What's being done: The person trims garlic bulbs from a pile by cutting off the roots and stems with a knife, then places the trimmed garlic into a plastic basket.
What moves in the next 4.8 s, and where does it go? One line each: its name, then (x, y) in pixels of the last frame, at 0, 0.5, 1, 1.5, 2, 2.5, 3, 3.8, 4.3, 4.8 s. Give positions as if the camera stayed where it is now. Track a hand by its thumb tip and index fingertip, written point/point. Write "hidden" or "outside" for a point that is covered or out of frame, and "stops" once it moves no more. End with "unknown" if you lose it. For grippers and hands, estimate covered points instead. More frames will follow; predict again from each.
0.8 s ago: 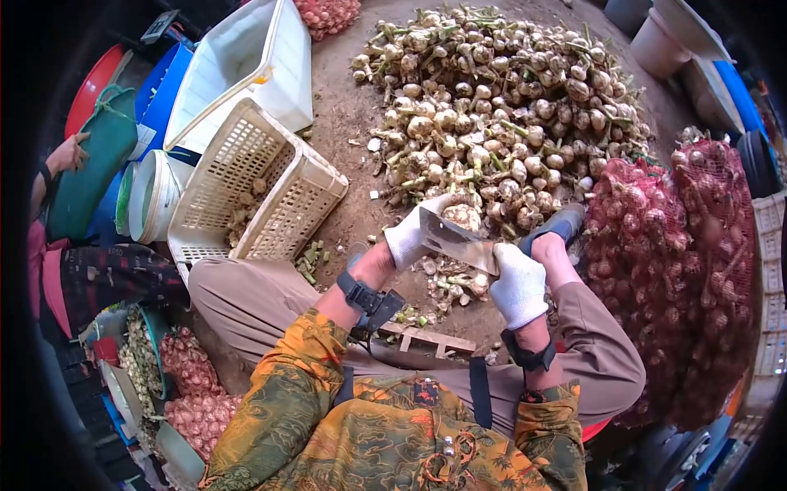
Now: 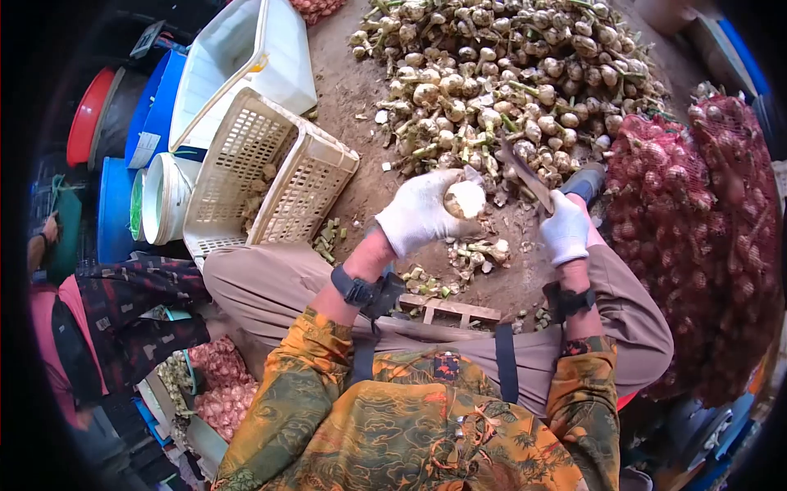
broad-bladed knife: (526, 176) (506, 180) (516, 179) (525, 179) (489, 193) (458, 220) (487, 183) (516, 224) (539, 174) (470, 204)
garlic bulb: (465, 199) (483, 214) (441, 165) hidden hidden hidden hidden hidden hidden hidden
garlic bulb: hidden hidden hidden hidden (478, 202) (475, 201) (465, 190) (392, 135) hidden hidden
garlic bulb: hidden hidden hidden hidden hidden hidden hidden hidden (469, 192) (485, 189)
left hand: (474, 228)/(468, 184) (486, 189)/(496, 195) (439, 166)/(434, 162) (455, 211)/(450, 202) (488, 214)/(487, 196) (481, 218)/(482, 192) (476, 214)/(473, 183) (391, 143)/(395, 139) (477, 195)/(456, 182) (487, 206)/(488, 178)
right hand: (547, 214)/(544, 201) (507, 217)/(507, 203) (528, 234)/(526, 224) (528, 220)/(528, 214) (515, 226)/(514, 215) (505, 241)/(500, 228) (516, 215)/(516, 204) (524, 239)/(523, 231) (533, 219)/(532, 214) (511, 229)/(508, 219)

